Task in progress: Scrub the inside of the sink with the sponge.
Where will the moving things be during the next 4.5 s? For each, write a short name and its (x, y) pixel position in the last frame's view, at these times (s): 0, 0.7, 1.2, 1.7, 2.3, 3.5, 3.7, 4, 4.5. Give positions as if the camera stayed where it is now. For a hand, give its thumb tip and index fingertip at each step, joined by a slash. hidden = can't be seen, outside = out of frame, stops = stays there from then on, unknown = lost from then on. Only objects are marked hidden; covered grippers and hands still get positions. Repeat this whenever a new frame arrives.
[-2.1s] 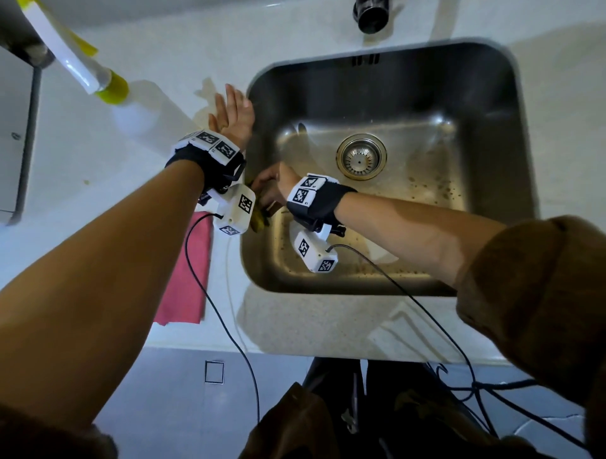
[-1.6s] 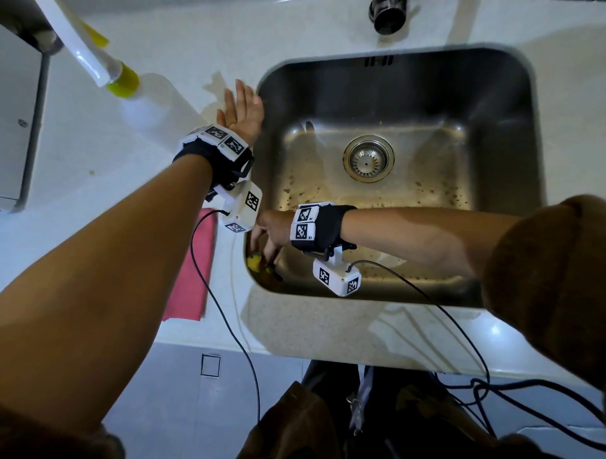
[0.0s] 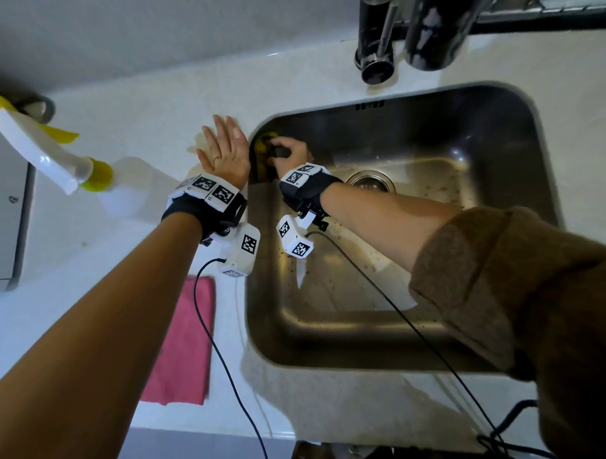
yellow sponge with dark scouring side: (264, 154) (275, 283) (265, 166) (261, 263) (264, 205) (270, 318) (288, 349) (335, 327) (300, 206)
right hand: (272, 162)/(270, 145) (284, 275)/(271, 273) (273, 177)/(268, 164) (273, 250)/(264, 246) (269, 209)/(270, 192) (277, 306)/(265, 301) (291, 334)/(273, 334) (327, 317)/(314, 321) (305, 207)/(300, 198)

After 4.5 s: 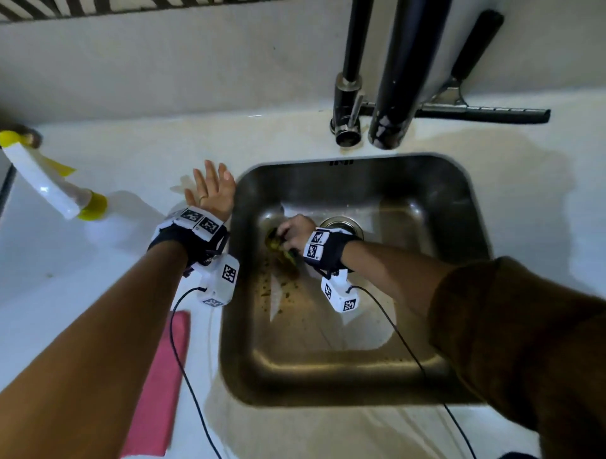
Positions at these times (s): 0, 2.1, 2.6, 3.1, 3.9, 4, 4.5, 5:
yellow sponge with dark scouring side: (278, 245) (266, 292) (282, 319) (300, 350) (368, 208) (384, 209) (386, 206) (427, 176)
left hand: (228, 171)/(216, 167) (228, 171)/(216, 164) (227, 171)/(217, 165) (228, 171)/(218, 164) (362, 202)/(363, 211) (385, 209)/(377, 213) (377, 195)/(382, 200) (430, 181)/(419, 175)
right hand: (283, 245)/(279, 237) (269, 281)/(261, 274) unknown

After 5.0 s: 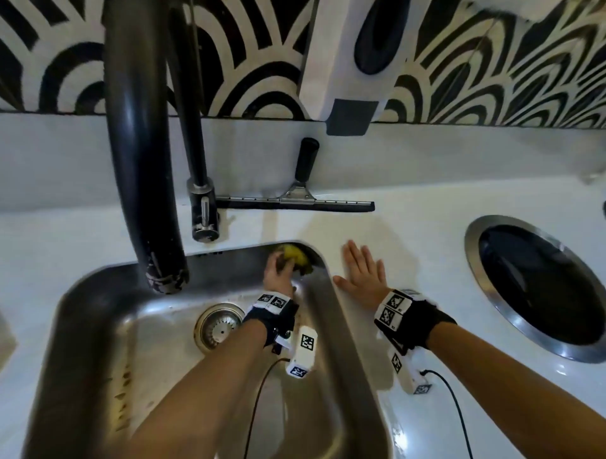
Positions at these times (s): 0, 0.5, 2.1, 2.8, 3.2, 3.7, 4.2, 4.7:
yellow sponge with dark scouring side: (294, 258) (323, 287) (332, 319) (363, 421) outside (321, 352) (297, 272) (318, 314)
left hand: (297, 263)/(288, 257) (319, 293)/(323, 280) (333, 323)/(332, 314) (358, 432)/(364, 417) outside unknown
right hand: (334, 277)/(345, 245) (334, 276)/(345, 246) (333, 276)/(344, 247) (337, 284)/(344, 256) stops

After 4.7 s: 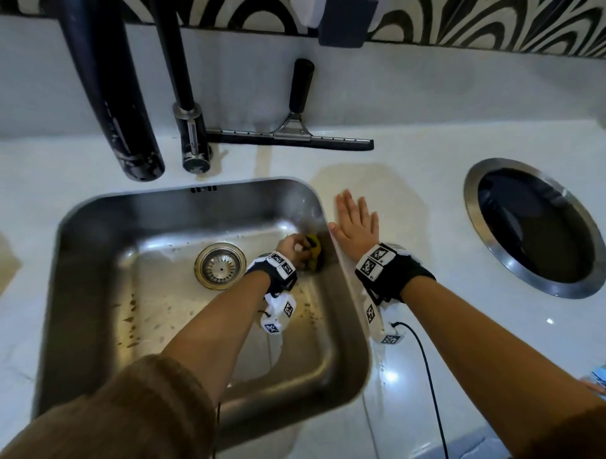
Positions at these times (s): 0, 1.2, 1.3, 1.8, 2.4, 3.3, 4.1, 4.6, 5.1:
yellow sponge with dark scouring side: (312, 252) (325, 282) (328, 293) (339, 361) (302, 258) (337, 355) (306, 207) (333, 307) (284, 278)
left hand: (302, 247)/(304, 251) (322, 293)/(320, 285) (325, 304)/(322, 294) (328, 369)/(341, 358) (306, 263)/(304, 259) (330, 359)/(342, 352) (306, 220)/(309, 212) (324, 315)/(331, 302) (268, 273)/(273, 273)
right hand: (330, 223)/(338, 196) (330, 223)/(338, 196) (330, 224)/(338, 197) (330, 224)/(339, 197) (331, 224)/(338, 197) (332, 223)/(338, 197) (331, 222)/(338, 196) (331, 223)/(338, 197) (278, 245)/(278, 230)

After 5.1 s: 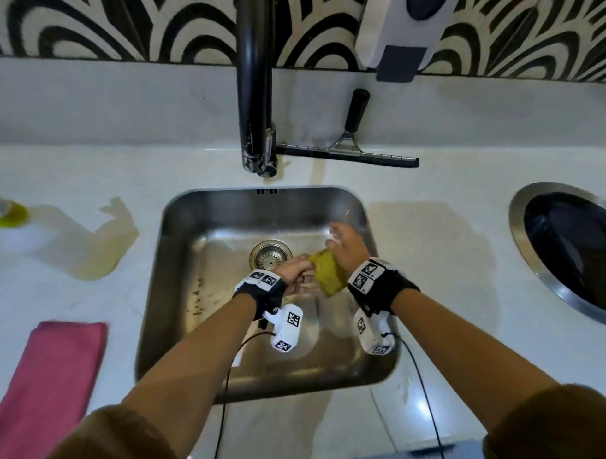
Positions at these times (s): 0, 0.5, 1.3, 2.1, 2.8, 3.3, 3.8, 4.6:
yellow sponge with dark scouring side: (328, 272) (299, 249) (320, 233) (304, 230) (219, 251) (272, 231) (212, 254) (215, 248)
left hand: (314, 267)/(318, 266) (248, 230)/(254, 223) (181, 187)/(177, 169) stops
right hand: (325, 242)/(326, 230) (290, 258)/(295, 242) (313, 244)/(332, 231) (302, 235)/(306, 236) (236, 255)/(231, 248) (281, 240)/(273, 231) (229, 259)/(214, 253) (220, 255)/(213, 245)

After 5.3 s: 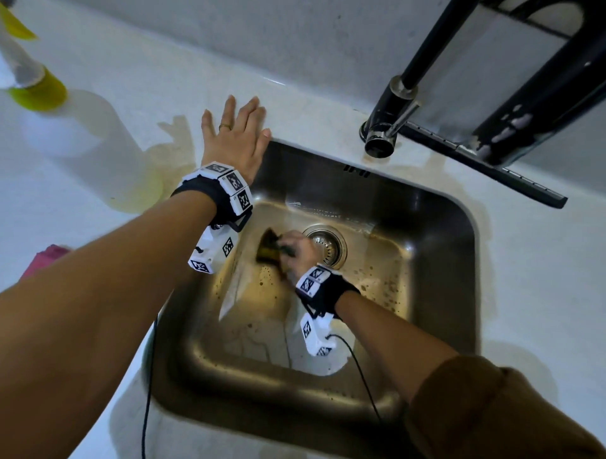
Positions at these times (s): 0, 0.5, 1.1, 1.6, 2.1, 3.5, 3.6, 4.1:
yellow sponge with dark scouring side: (271, 248) (255, 299) (250, 241) (211, 340) (204, 309) (288, 369) (291, 369) (246, 333)
right hand: (283, 258)/(276, 248) (264, 299)/(254, 299) (245, 244)/(250, 238) (214, 344)/(218, 335) (218, 309)/(222, 303) (294, 363)/(292, 360) (295, 363)/(296, 366) (248, 336)/(251, 336)

